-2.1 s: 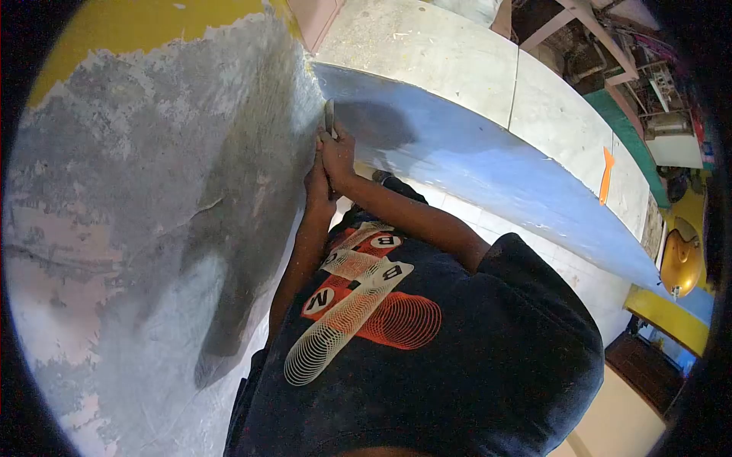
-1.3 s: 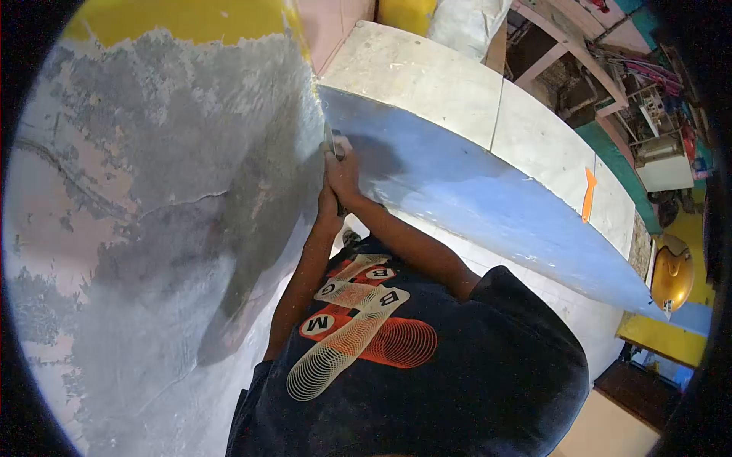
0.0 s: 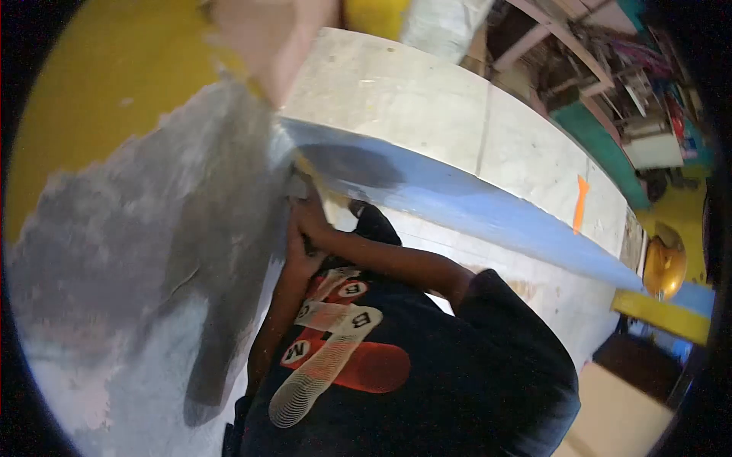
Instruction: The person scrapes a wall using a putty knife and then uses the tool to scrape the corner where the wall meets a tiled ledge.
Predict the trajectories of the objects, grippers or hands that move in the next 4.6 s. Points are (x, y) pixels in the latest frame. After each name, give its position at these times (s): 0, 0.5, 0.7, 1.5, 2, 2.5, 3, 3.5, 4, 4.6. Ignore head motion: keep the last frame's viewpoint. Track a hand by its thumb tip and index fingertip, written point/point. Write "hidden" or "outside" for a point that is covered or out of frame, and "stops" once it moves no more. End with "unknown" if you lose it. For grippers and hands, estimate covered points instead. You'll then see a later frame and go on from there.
metal putty knife with dark handle: (302, 201) (301, 193) (303, 189) (361, 242) (451, 273) (413, 264) (329, 209) (312, 192) stops
left hand: (289, 215)/(310, 210) (288, 201)/(317, 200) (290, 206)/(318, 205) (332, 257)/(375, 252) (432, 261)/(462, 265) (392, 263)/(409, 268) (322, 227)/(340, 218) (311, 209)/(329, 200) (348, 217)/(327, 195) (306, 209)/(324, 200)
right hand: (286, 199)/(297, 179) (290, 188)/(302, 160) (295, 191)/(309, 163) (347, 246)/(353, 220) (448, 282)/(445, 257) (409, 272)/(406, 254) (322, 208)/(329, 193) (302, 197)/(306, 172) (294, 198)/(303, 162) (286, 204)/(304, 161)

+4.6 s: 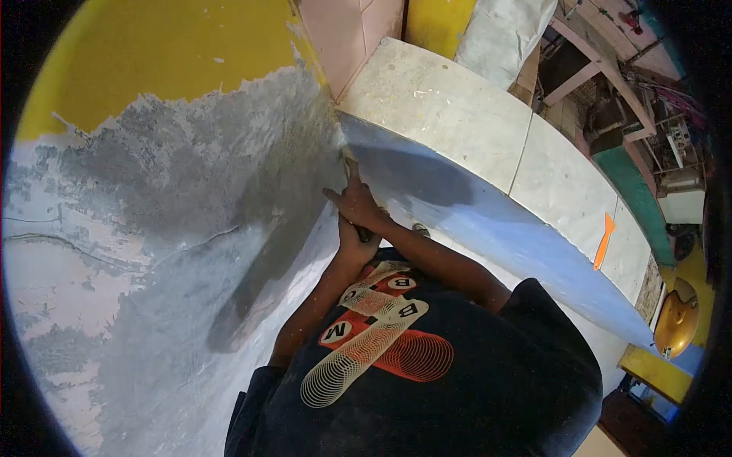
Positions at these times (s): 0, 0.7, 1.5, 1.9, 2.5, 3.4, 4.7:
left hand: (346, 202)/(365, 197) (351, 204)/(363, 200) (386, 224)/(379, 202) (396, 220)/(381, 203) (396, 218)/(380, 201) (397, 220)/(390, 197) (399, 217)/(385, 208)
right hand: (329, 194)/(352, 158) (338, 195)/(353, 165) (346, 190)/(349, 159) (348, 195)/(347, 161) (350, 194)/(350, 170) (349, 188)/(349, 176) (352, 193)/(348, 182)

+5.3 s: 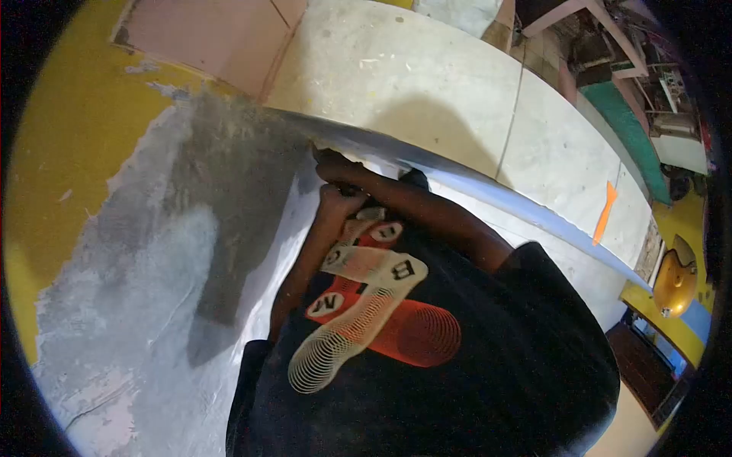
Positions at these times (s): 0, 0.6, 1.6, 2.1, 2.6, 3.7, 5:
left hand: (368, 197)/(350, 185) (378, 193)/(362, 174) (374, 200)/(359, 187) (370, 198)/(359, 181) (374, 189)/(365, 176) (322, 168)/(343, 163) (334, 174)/(346, 172)
right hand: (322, 176)/(323, 176) (316, 168)/(322, 163) (314, 173)/(310, 163) (320, 176)/(323, 174) (318, 167)/(311, 158) (319, 170)/(306, 145) (322, 180)/(324, 178)

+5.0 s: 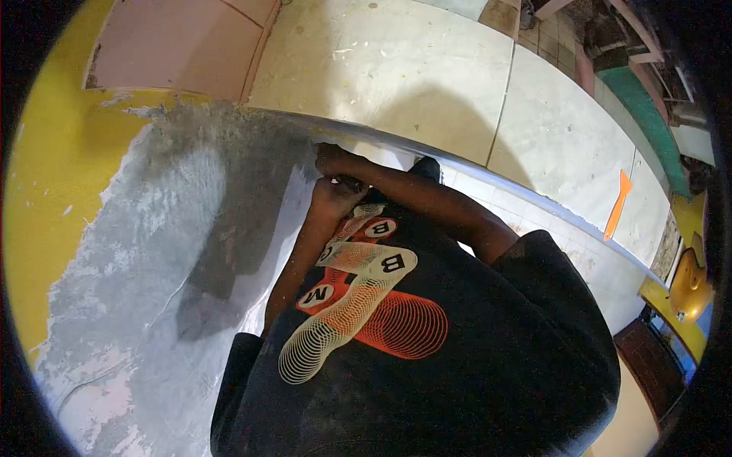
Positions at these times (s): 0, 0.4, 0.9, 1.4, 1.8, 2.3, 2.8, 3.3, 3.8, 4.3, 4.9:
left hand: (336, 164)/(347, 162) (337, 162)/(347, 161) (337, 157)/(350, 151) (338, 153)/(353, 147) (339, 155)/(353, 151) (338, 155)/(351, 151) (339, 158)/(351, 155) (341, 162)/(354, 160) (334, 177)/(348, 179) (327, 189)/(336, 196) (324, 184)/(334, 196)
right hand: (329, 170)/(331, 168) (317, 163)/(314, 151) (322, 161)/(318, 154) (323, 155)/(320, 150) (324, 159)/(325, 156) (329, 161)/(323, 152) (327, 160)/(326, 153) (321, 158)/(324, 154) (321, 160)/(324, 157) (328, 156)/(329, 151) (313, 161)/(313, 145)

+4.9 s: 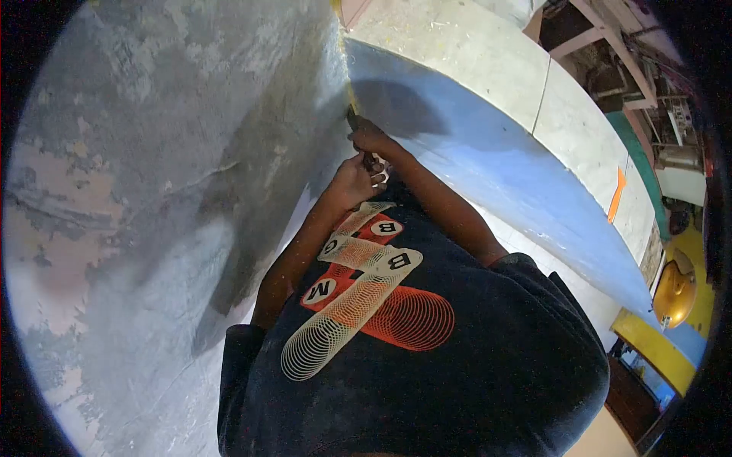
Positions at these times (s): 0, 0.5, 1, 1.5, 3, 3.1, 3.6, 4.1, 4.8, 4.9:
metal putty knife with dark handle: (360, 136) (366, 139) (385, 181) (370, 156) (355, 142) (353, 144) (361, 139) (364, 141) (357, 142) (357, 145)
left hand: (364, 148)/(374, 160) (377, 144)/(379, 153) (384, 183)/(392, 185) (356, 172)/(357, 176) (357, 141)/(367, 143) (357, 147)/(367, 149) (361, 150)/(366, 150) (368, 141)/(370, 144) (357, 135)/(372, 140) (354, 137)/(370, 142)
right hand: (345, 135)/(347, 122) (354, 144)/(359, 141) (377, 175)/(379, 177) (368, 142)/(363, 147) (350, 128)/(347, 136) (349, 130)/(347, 138) (354, 132)/(347, 131) (351, 122)/(348, 120) (355, 130)/(356, 129) (352, 132)/(355, 132)

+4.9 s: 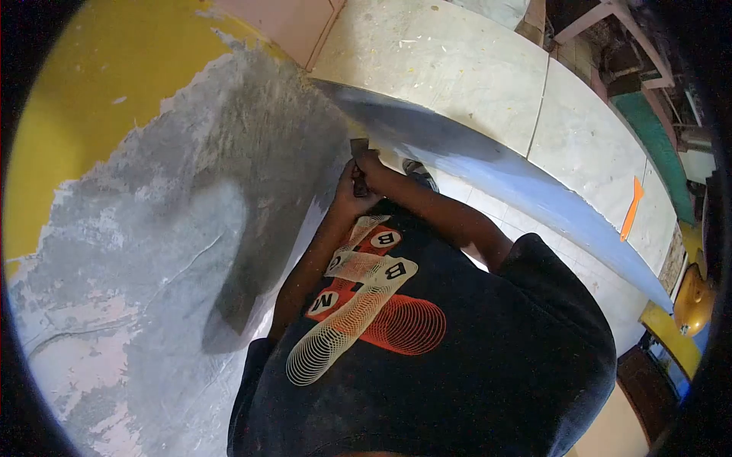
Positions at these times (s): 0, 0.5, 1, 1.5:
metal putty knife with dark handle: (359, 162) (344, 164) (349, 159) (358, 173)
left hand: (353, 158)/(372, 159) (334, 172)/(359, 169) (343, 159)/(361, 157) (351, 169)/(368, 167)
right hand: (354, 150)/(357, 147) (336, 161)/(348, 145) (333, 151)/(337, 143) (347, 162)/(350, 162)

